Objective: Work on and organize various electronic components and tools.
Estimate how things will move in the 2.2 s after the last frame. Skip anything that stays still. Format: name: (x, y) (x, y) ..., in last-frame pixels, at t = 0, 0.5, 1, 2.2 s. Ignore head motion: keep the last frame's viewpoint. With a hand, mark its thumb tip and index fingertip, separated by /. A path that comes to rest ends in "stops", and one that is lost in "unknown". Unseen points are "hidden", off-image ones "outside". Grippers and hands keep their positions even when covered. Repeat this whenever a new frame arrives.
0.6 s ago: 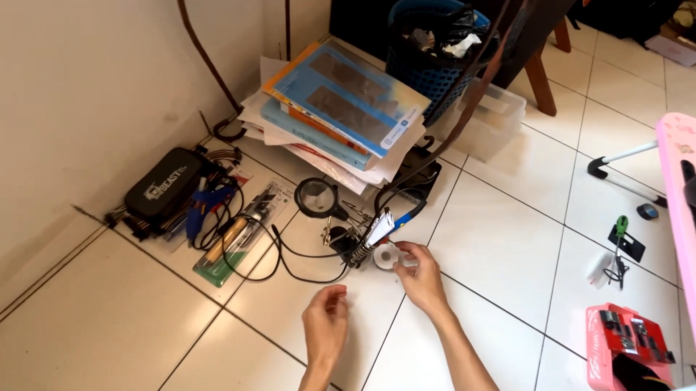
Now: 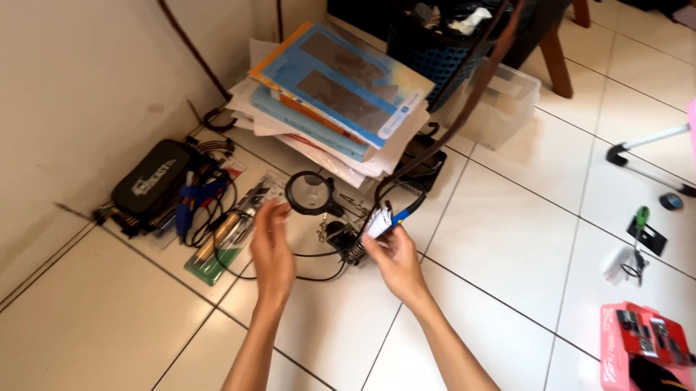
left hand: (276, 221)/(269, 200) (315, 242)/(328, 214) (296, 217)/(297, 182) (311, 184)/(319, 165)
right hand: (365, 242)/(371, 224) (368, 234)/(370, 229) (398, 234)/(406, 220) (342, 180)/(329, 160)

